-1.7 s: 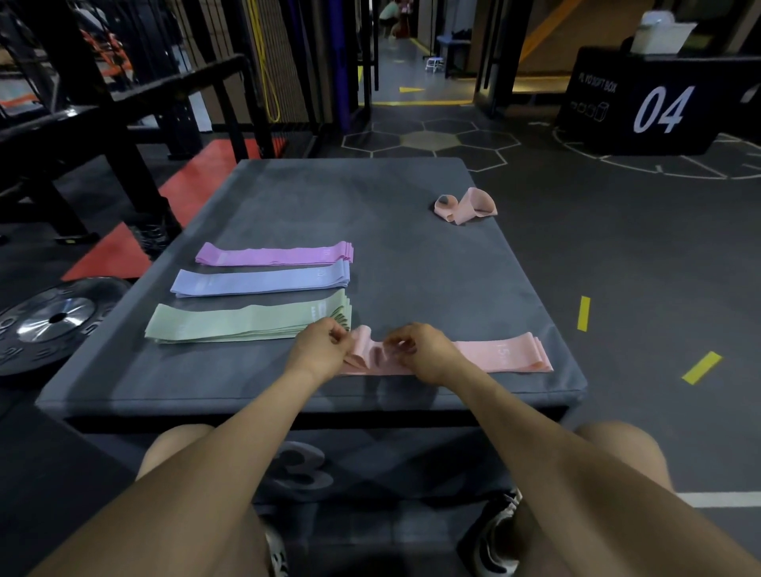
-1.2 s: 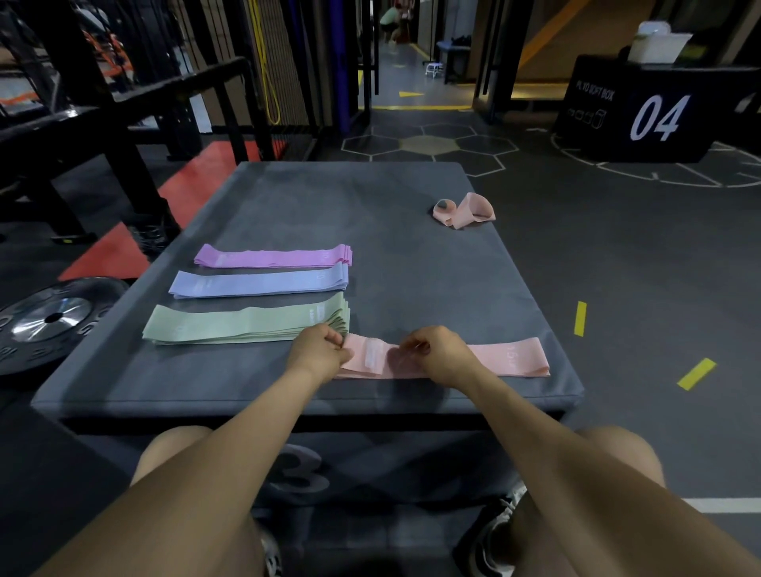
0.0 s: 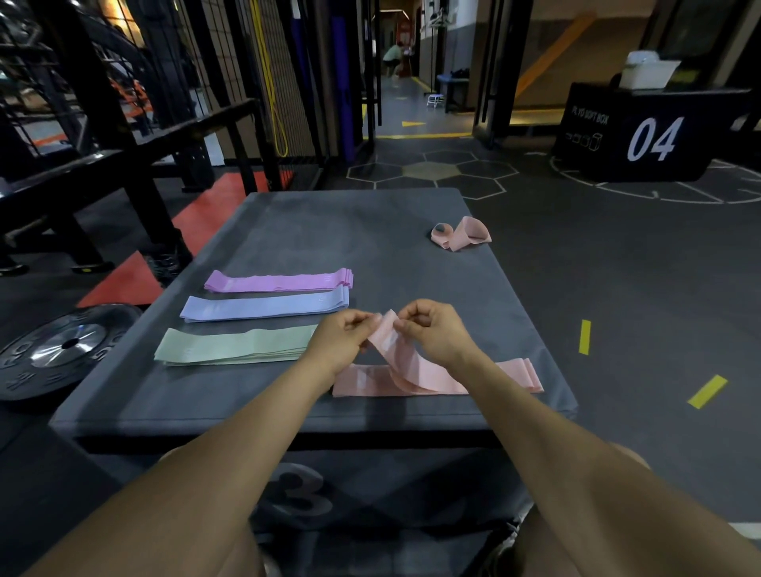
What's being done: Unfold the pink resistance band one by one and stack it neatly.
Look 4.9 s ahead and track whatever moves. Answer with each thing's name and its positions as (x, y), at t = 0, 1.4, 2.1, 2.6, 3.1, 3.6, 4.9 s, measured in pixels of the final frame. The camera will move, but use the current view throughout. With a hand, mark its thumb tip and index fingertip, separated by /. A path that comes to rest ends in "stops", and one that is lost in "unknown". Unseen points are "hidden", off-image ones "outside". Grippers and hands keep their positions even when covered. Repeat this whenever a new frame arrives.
pink resistance band: (428, 372) (412, 339) (435, 360) (433, 376) stops
left hand: (380, 316)/(383, 320) (321, 299)/(326, 291) (332, 350)/(339, 344) (336, 371)/(338, 367) (338, 368)/(342, 364) (331, 374)/(337, 370) (327, 369)/(341, 365)
right hand: (396, 324)/(399, 325) (460, 360)/(468, 362) (525, 354)/(532, 347) (521, 366)/(525, 361) (534, 360)/(532, 354) (528, 368)/(532, 366) (534, 368)/(523, 360)

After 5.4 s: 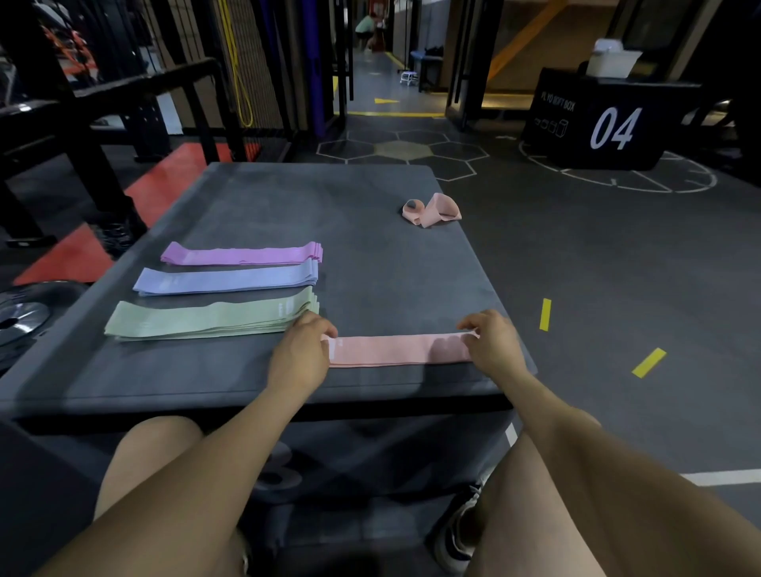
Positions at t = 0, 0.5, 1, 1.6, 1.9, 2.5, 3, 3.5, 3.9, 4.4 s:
pink resistance band: (432, 211) (432, 211) (432, 211) (432, 211) (432, 211) (427, 209) (418, 195) (430, 219) (395, 214) (395, 199)
left hand: (317, 340)/(332, 335) (311, 356)/(330, 348) (332, 310)/(343, 300) (408, 244)/(411, 234) (412, 229)/(413, 218) (404, 212)/(403, 204) (417, 174)/(423, 170) (404, 153)/(408, 152) (391, 139)/(396, 145) (397, 143)/(402, 136)
right hand: (470, 335)/(462, 327) (476, 344)/(468, 339) (480, 311)/(466, 298) (465, 245)/(461, 238) (453, 227)/(453, 220) (445, 206)/(438, 204) (439, 167)/(436, 164) (430, 146)/(431, 157) (421, 180)/(426, 172) (407, 152)/(409, 157)

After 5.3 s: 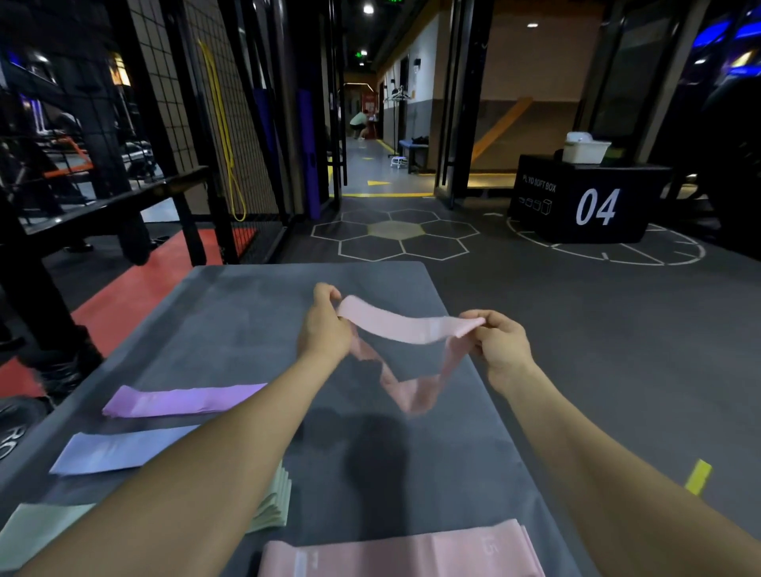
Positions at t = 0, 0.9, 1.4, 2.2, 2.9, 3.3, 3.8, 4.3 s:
pink resistance band: (410, 347) (410, 373) (421, 365) (427, 364) (416, 374) (408, 387) (411, 399) (415, 404)
left hand: (334, 314)/(338, 299) (379, 327)/(378, 332) (416, 376)/(411, 362) (409, 335)/(413, 303) (407, 311)/(407, 306) (390, 327)/(394, 321) (399, 323)/(393, 332) (355, 337)/(360, 329)
right hand: (473, 337)/(462, 321) (413, 321)/(415, 326) (435, 301)/(436, 303) (452, 327)/(451, 334) (416, 310)/(421, 316) (408, 323)/(410, 328) (413, 347)/(413, 344) (413, 403)/(409, 392)

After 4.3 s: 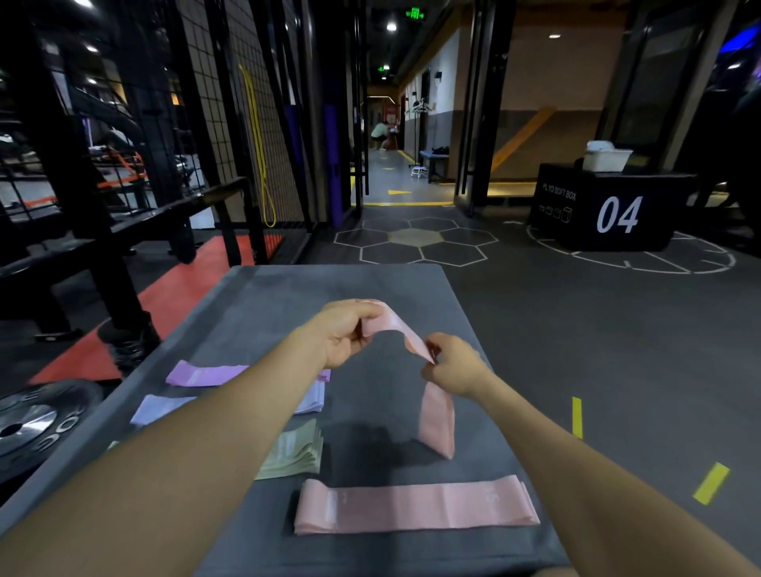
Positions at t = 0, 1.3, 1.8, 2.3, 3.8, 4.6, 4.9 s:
pink resistance band: (428, 369) (397, 444) (410, 472) (415, 498) (412, 505) stops
left hand: (380, 314)/(384, 306) (288, 398)/(287, 399) (308, 447)/(312, 443) (308, 476)/(303, 475) (310, 498)/(296, 497) (303, 504)/(288, 510) (299, 509)/(292, 517)
right hand: (427, 372)/(424, 363) (494, 468)/(499, 460) (510, 450)/(520, 451) (511, 468)/(524, 478) (515, 486)/(529, 496) (518, 483)/(542, 488) (520, 490)/(537, 490)

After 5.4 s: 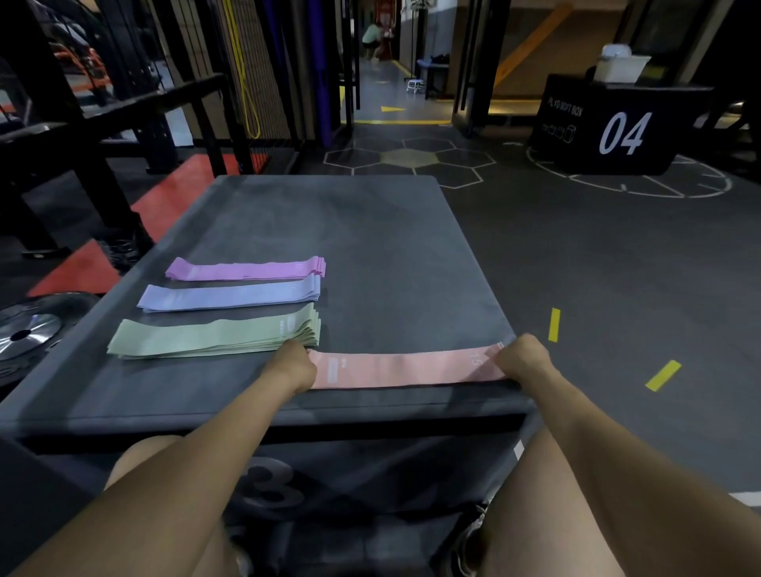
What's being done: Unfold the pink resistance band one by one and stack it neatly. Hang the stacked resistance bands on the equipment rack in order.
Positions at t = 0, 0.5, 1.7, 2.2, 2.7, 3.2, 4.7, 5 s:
pink resistance band: (407, 369) (381, 376) (392, 376) hidden hidden hidden hidden hidden
stack of pink resistance bands: (407, 372) (407, 372) (407, 372) (382, 365) (384, 363) (379, 361) hidden outside
left hand: (302, 367)/(306, 367) (277, 378)/(282, 380) (355, 356)/(359, 352) (360, 368)/(364, 357) (362, 368)/(366, 361) (357, 357)/(367, 351) outside outside
right hand: (497, 352)/(508, 356) (473, 354)/(486, 359) (433, 343)/(430, 344) (409, 361)/(400, 353) (406, 363)/(403, 361) (388, 351)/(403, 350) outside outside

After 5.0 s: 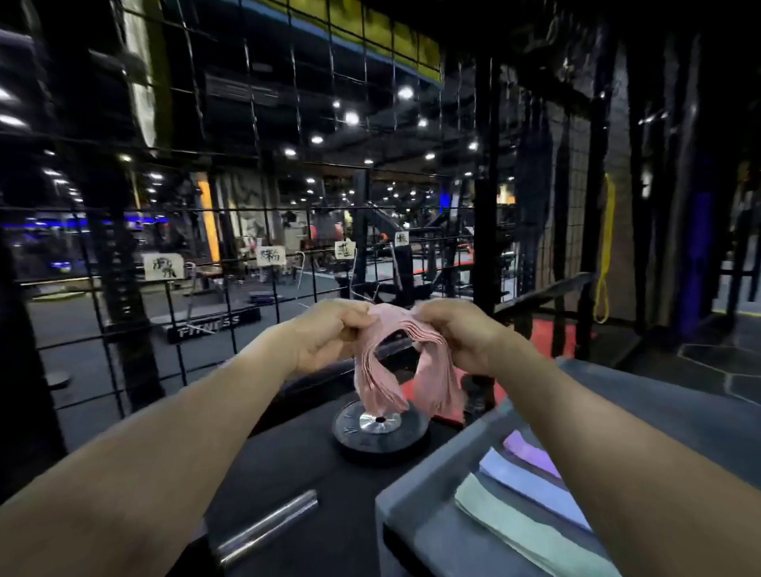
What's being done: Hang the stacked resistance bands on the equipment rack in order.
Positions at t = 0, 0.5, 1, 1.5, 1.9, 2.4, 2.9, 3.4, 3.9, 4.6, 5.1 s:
stack of pink resistance bands: (407, 347) (331, 368) (260, 367) (323, 343) (333, 315) (323, 333) (321, 340) (312, 340) (306, 341) (308, 326) (309, 329)
left hand: (377, 325)/(388, 325) (296, 338)/(318, 333) (241, 321)/(251, 329) (293, 313)/(307, 313) (307, 288)/(313, 288) (304, 316)/(311, 316) (298, 313)/(304, 316) (290, 300)/(277, 297) (287, 298)/(278, 300) (286, 281)/(287, 280) (279, 287)/(284, 286)
right hand: (409, 320)/(418, 322) (341, 330)/(344, 324) (300, 315)/(282, 315) (342, 321)/(325, 311) (349, 292)/(333, 282) (333, 307)/(323, 308) (328, 315)/(325, 304) (325, 303)/(323, 308) (319, 305)/(316, 321) (326, 296)/(320, 302) (320, 300)/(317, 305)

